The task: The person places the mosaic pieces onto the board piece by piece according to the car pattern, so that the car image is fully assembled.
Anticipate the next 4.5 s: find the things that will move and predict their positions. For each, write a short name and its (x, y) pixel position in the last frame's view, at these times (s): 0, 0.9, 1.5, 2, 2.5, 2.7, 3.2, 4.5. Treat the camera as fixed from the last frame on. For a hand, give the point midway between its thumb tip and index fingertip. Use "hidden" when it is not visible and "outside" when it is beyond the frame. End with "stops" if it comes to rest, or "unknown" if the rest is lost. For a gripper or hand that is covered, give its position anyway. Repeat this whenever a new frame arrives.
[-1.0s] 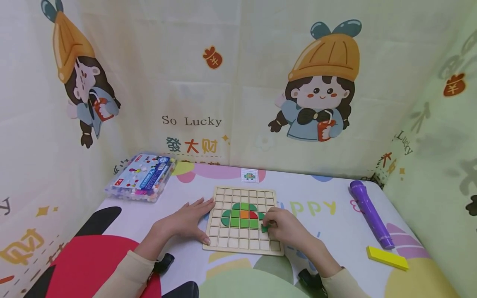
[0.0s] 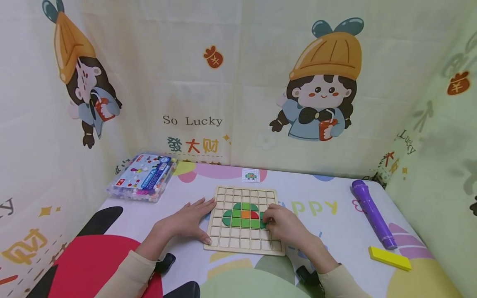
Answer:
blue semicircle tile: hidden hidden hidden hidden hidden (293, 236) (295, 235) (255, 232)
right hand: (266, 228) (264, 229) (261, 230) (263, 227) (279, 228) (288, 231) (297, 237) (254, 237)

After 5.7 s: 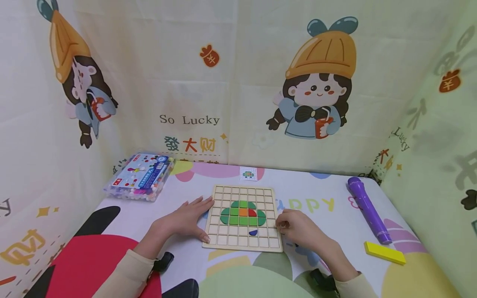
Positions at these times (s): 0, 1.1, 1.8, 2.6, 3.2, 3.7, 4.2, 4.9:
blue semicircle tile: hidden (282, 229) (254, 226) stops
right hand: (279, 231) (283, 231) (253, 228) (251, 230) (254, 231) (271, 231) (290, 240) (296, 249)

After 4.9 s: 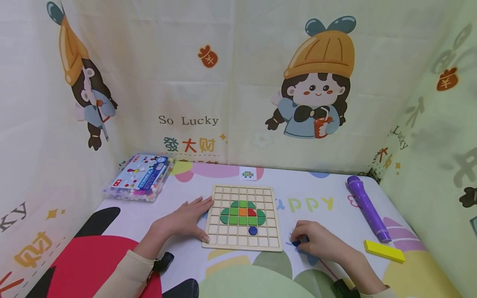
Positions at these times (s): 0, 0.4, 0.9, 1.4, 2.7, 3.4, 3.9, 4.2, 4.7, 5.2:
blue semicircle tile: (296, 243) (291, 242) (263, 233) (239, 230) (233, 232) stops
blue semicircle tile: (310, 238) (310, 238) (310, 238) (310, 238) (310, 238) (310, 238) (310, 238) (309, 239) (306, 239) (287, 234)
right hand: (295, 248) (291, 247) (262, 239) (237, 235) (243, 235) (287, 234) (309, 240) (309, 241) (308, 241) (291, 237)

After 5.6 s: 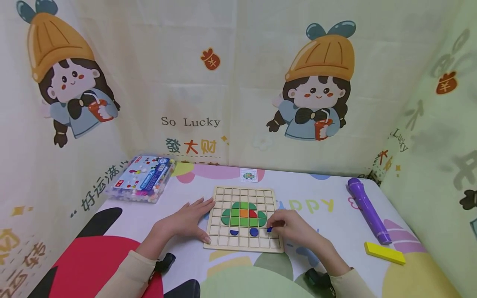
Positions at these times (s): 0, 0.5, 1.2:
blue semicircle tile: (270, 229) (246, 224) (234, 228)
right hand: (271, 232) (247, 227) (235, 229)

